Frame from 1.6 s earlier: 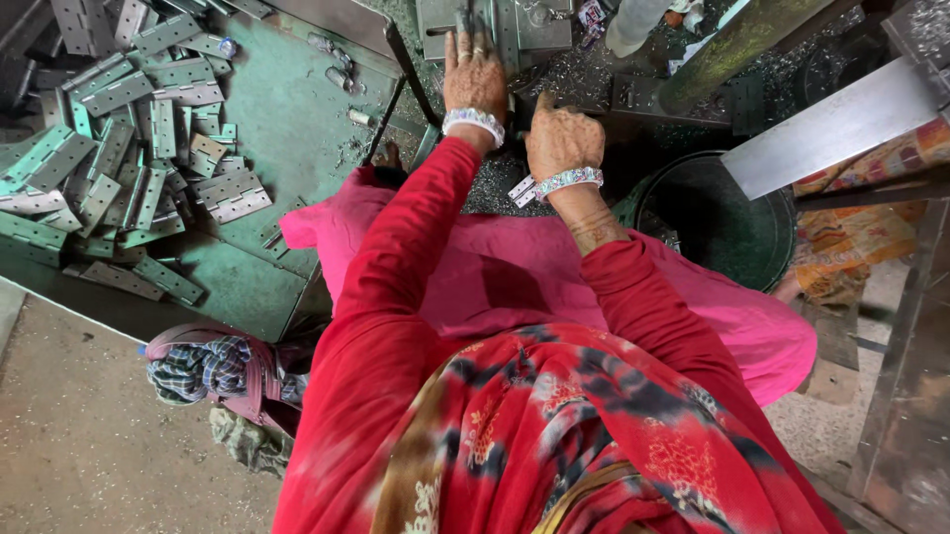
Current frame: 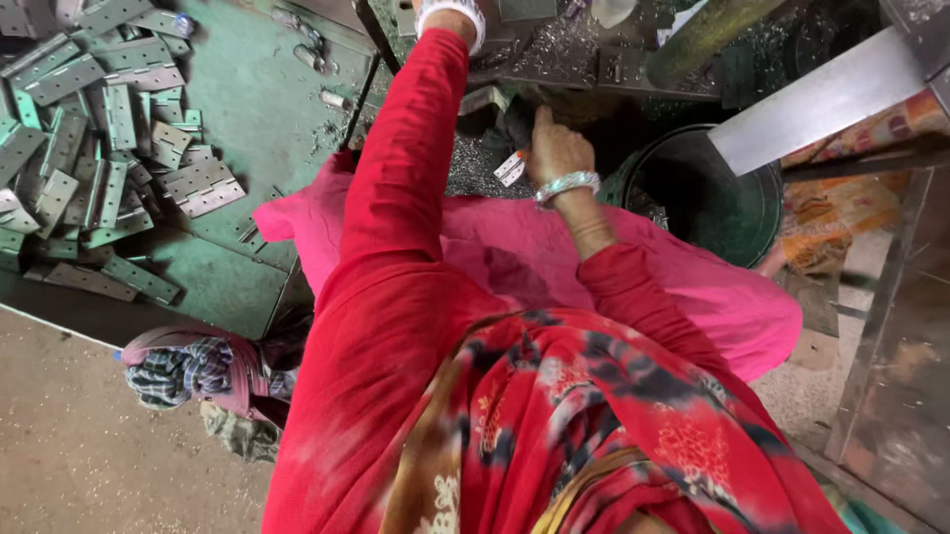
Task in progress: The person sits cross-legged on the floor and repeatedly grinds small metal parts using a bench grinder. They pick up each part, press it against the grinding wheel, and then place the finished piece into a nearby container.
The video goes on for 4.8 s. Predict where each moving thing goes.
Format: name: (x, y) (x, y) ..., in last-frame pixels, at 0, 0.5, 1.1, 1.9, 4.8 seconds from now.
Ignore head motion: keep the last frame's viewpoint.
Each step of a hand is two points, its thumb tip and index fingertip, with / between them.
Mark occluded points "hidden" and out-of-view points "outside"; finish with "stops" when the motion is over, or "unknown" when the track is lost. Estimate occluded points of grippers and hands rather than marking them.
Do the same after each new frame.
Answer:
steel door hinge: hidden (471, 4) outside (480, 1) hidden
left hand: (473, 23)/(461, 6) (478, 32)/outside outside (491, 36)/outside (466, 13)/(465, 7)
right hand: (525, 175)/(544, 142) (536, 144)/(538, 111) (531, 129)/(533, 108) (537, 135)/(538, 101) (532, 165)/(540, 127)

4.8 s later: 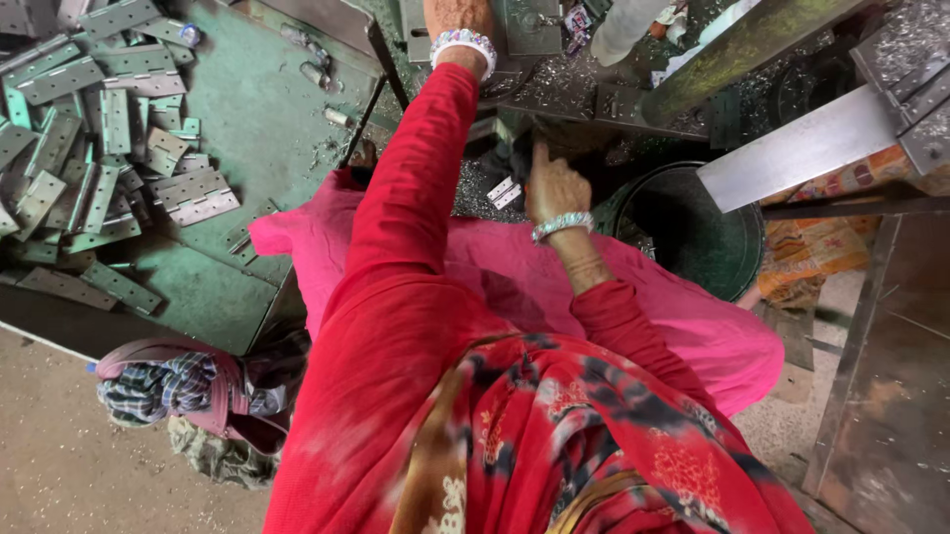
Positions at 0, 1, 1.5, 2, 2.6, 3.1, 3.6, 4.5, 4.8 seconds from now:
cloth-wrapped metal lever: (517, 151) (513, 170) (489, 144) (493, 129) (506, 121) (503, 116) (518, 180) (514, 159) (510, 173)
steel door hinge: hidden hidden hidden (222, 196) (436, 40) (472, 19) (473, 33) hidden hidden
right hand: (534, 186)/(543, 150) (535, 197)/(553, 165) (511, 117)/(530, 107) (520, 113)/(535, 101) (515, 118)/(536, 116) (512, 141)/(537, 114) (531, 203)/(546, 173) (516, 196)/(534, 165) (516, 201)/(532, 169)

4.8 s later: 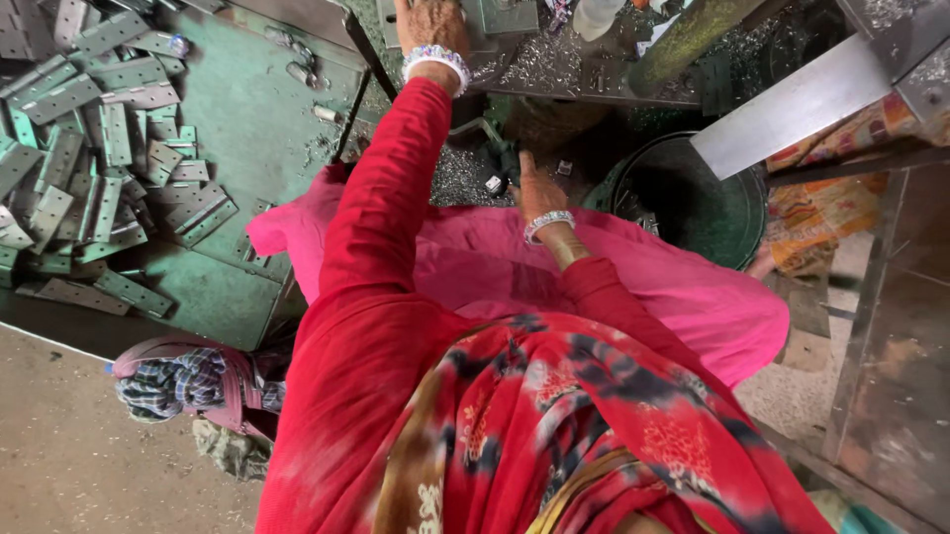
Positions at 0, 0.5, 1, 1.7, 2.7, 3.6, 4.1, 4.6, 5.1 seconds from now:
cloth-wrapped metal lever: (506, 160) (509, 167) (501, 139) (502, 138) (504, 141) (501, 167) (502, 173) (501, 168) (491, 124)
steel door hinge: hidden outside (470, 50) (487, 9) (461, 15) (447, 25) hidden hidden hidden
left hand: (456, 18)/(451, 3) (456, 12)/outside (465, 80)/(457, 48) (501, 40)/(492, 8) (454, 37)/(455, 11) (463, 38)/(451, 19) unknown
right hand: (514, 188)/(528, 154) (514, 198)/(529, 159) (506, 158)/(527, 137) (503, 151)/(522, 134) (521, 160)/(532, 134) (511, 199)/(525, 171) (515, 204)/(531, 166) (519, 184)/(526, 155) (510, 103)/(515, 86)

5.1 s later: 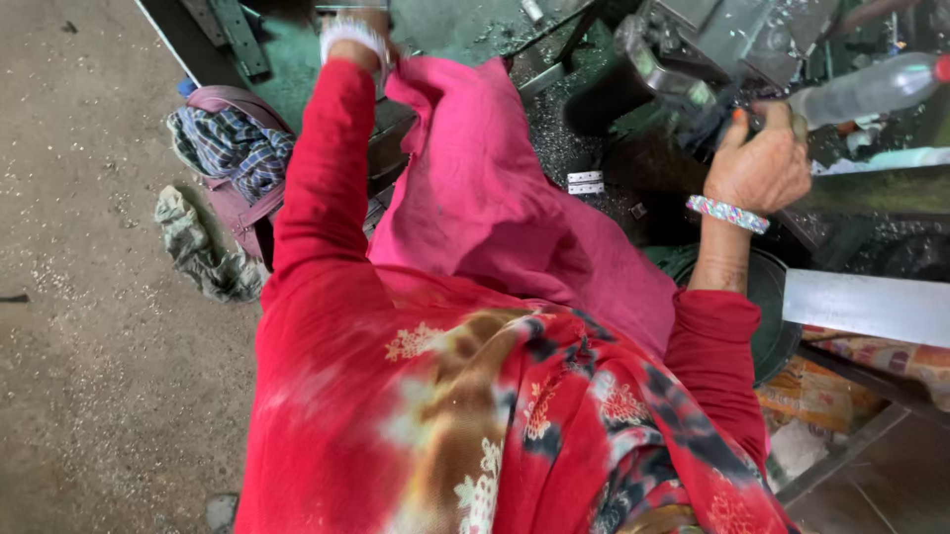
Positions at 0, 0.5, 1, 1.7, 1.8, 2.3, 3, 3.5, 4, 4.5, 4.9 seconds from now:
cloth-wrapped metal lever: (707, 122) (709, 115) (725, 98) (724, 129) (711, 133) (695, 144) (668, 150) (668, 147) (685, 142) (678, 148) (664, 160)
steel door hinge: hidden (397, 28) (420, 19) (738, 21) (736, 25) (728, 24) (730, 23) (732, 21) outside outside outside
left hand: (404, 56)/(392, 26) (377, 58)/(360, 21) (442, 19)/outside (736, 44)/(755, 1) (743, 59)/(755, 3) (717, 33)/outside (699, 19)/outside (733, 23)/outside (721, 16)/outside (735, 7)/outside outside
right hand: (741, 116)/(763, 104) (746, 113)/(765, 103) (720, 120)/(748, 119) (704, 152)/(740, 145) (696, 159)/(728, 151) (695, 171)/(730, 148) (669, 190)/(682, 176) (672, 184)/(687, 168) (667, 188)/(694, 170) stops

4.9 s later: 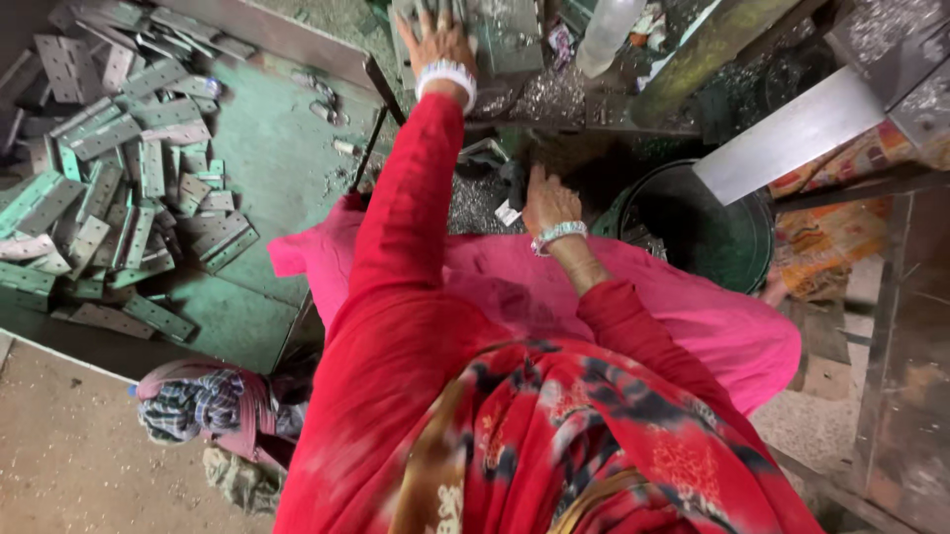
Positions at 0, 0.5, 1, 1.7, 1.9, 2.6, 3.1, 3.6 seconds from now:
cloth-wrapped metal lever: (514, 175) (501, 136) (500, 141) (500, 147) (502, 145) (502, 143) (505, 150) (505, 174)
steel door hinge: (457, 15) (479, 59) (493, 48) (457, 49) (474, 58) (465, 56) (471, 49) (456, 57)
left hand: (473, 46)/(456, 21) (473, 84)/(468, 53) (494, 58)/(483, 27) (471, 64)/(460, 37) (485, 85)/(461, 48) (449, 69)/(449, 19) (486, 78)/(463, 59) (464, 72)/(457, 61)
right hand: (536, 195)/(537, 169) (520, 150)/(526, 131) (523, 159)/(526, 136) (522, 161)/(526, 136) (524, 159)/(528, 135) (524, 161)/(527, 134) (531, 167)/(534, 146) (534, 193)/(536, 176)

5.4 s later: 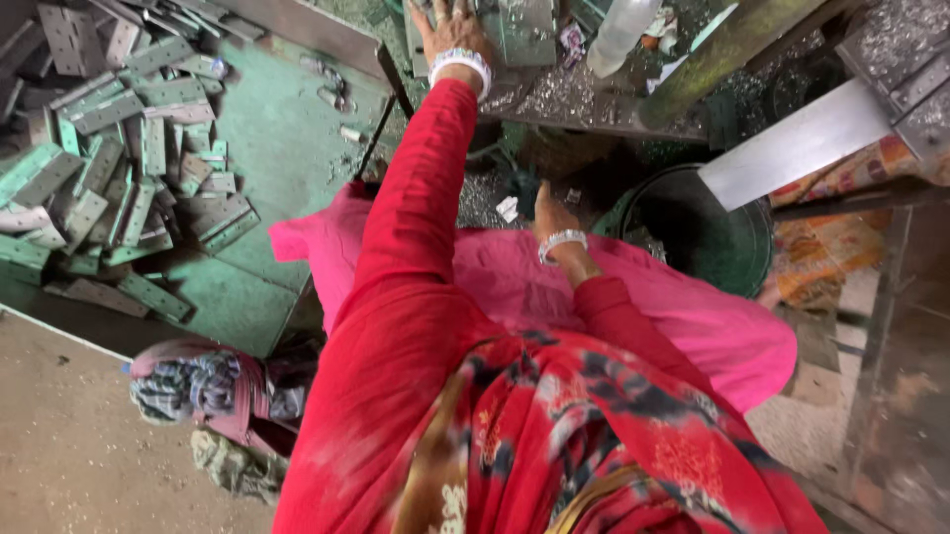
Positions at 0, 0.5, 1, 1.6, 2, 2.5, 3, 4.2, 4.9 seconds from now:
cloth-wrapped metal lever: (522, 187) (507, 132) (496, 123) (497, 98) (505, 111) (513, 156) (518, 174) (503, 150) (500, 126)
steel door hinge: hidden hidden (241, 213) (452, 30) (467, 41) (469, 42) (471, 43) hidden (479, 49)
right hand: (535, 205)/(544, 176) (521, 115)/(537, 93) (515, 102)/(528, 87) (505, 107)/(524, 87) (507, 124)/(527, 99) (531, 190)/(542, 146) (522, 202)/(542, 160) (514, 191)/(535, 168) (502, 147)/(524, 111)

